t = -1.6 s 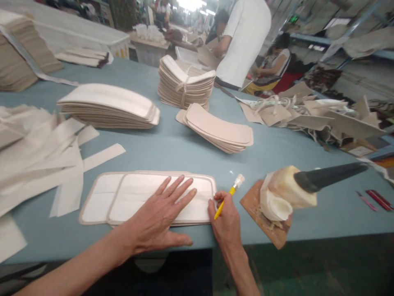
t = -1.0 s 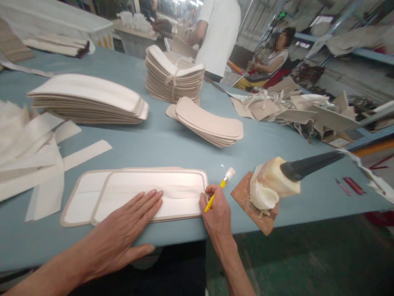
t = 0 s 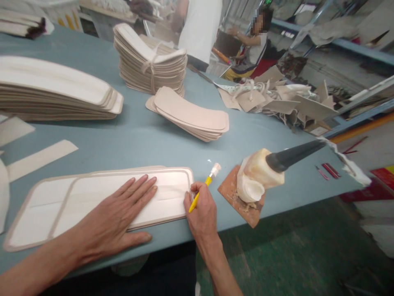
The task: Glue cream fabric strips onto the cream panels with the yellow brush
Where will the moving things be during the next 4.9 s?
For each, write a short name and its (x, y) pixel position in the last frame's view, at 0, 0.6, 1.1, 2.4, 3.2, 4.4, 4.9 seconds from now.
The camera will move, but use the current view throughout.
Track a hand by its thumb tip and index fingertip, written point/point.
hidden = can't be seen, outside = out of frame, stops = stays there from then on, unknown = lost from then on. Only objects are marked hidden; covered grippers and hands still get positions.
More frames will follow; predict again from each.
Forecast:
yellow glue brush: (205, 187) (205, 188) (206, 189) (205, 188) (204, 187) (184, 202) (182, 203)
left hand: (149, 234)/(159, 190) (165, 235)/(181, 192) (172, 237)/(187, 193) (179, 240)/(182, 193) (139, 236)/(130, 192) (128, 234)/(120, 195) (112, 242)/(100, 200)
right hand: (191, 194)/(191, 188) (191, 193)/(191, 188) (197, 198)/(192, 189) (185, 190)/(194, 190) (186, 189)/(192, 188) (155, 223)/(171, 198) (155, 224)/(170, 199)

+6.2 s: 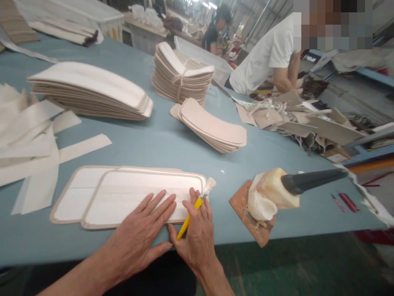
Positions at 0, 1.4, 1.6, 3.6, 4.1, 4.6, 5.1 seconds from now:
yellow glue brush: (196, 207) (204, 213) (203, 214) hidden hidden (220, 215) (208, 227)
cream panel with beige border: (145, 197) (156, 198) (155, 199) (81, 79) (84, 82) stops
left hand: (171, 241)/(178, 206) (90, 235)/(87, 216) (61, 246)/(72, 228) (66, 63)/(76, 74) (81, 99)/(86, 114) (90, 204)/(90, 194) (103, 203)/(108, 188)
right hand: (175, 222)/(182, 204) (181, 230)/(190, 212) (181, 230)/(190, 211) unknown

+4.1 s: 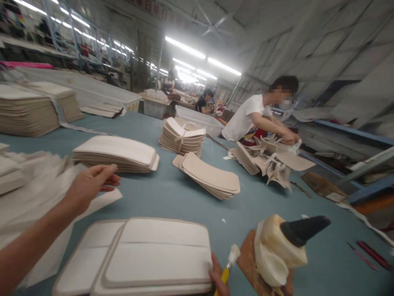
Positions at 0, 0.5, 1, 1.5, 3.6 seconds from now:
yellow glue brush: hidden (228, 280) (215, 293) (170, 255) (232, 247)
left hand: (116, 167)/(114, 175) (98, 270)/(95, 256) (109, 268)/(115, 248) (105, 279)/(114, 267) (110, 278)/(113, 268)

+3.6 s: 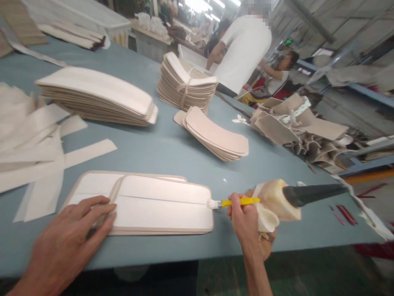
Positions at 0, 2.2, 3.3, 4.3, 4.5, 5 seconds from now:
yellow glue brush: (233, 202) (236, 219) (213, 225) hidden hidden (189, 219)
left hand: (111, 220)/(114, 211) (107, 217)/(112, 207) (104, 218)/(110, 201) (107, 219)/(110, 199) (107, 218)/(111, 199) (107, 216)/(109, 204)
right hand: (232, 193)/(231, 207) (234, 211)/(230, 220) (204, 212)/(206, 222) unknown

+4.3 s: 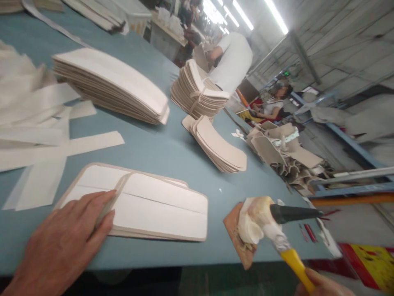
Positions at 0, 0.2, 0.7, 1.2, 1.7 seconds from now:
yellow glue brush: hidden hidden (199, 226) (204, 239) (203, 221)
left hand: (113, 214)/(118, 194) (113, 214)/(118, 195) (116, 212)/(116, 199) (144, 192)/(148, 185) (135, 180)/(145, 170)

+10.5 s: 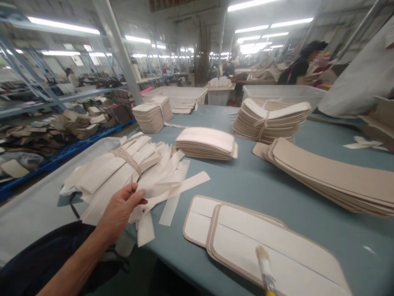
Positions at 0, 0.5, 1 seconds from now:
cream fabric strip: (154, 189) (125, 156) (196, 211)
left hand: (148, 190)/(144, 195) (113, 140)/(112, 142) (212, 202)/(205, 208)

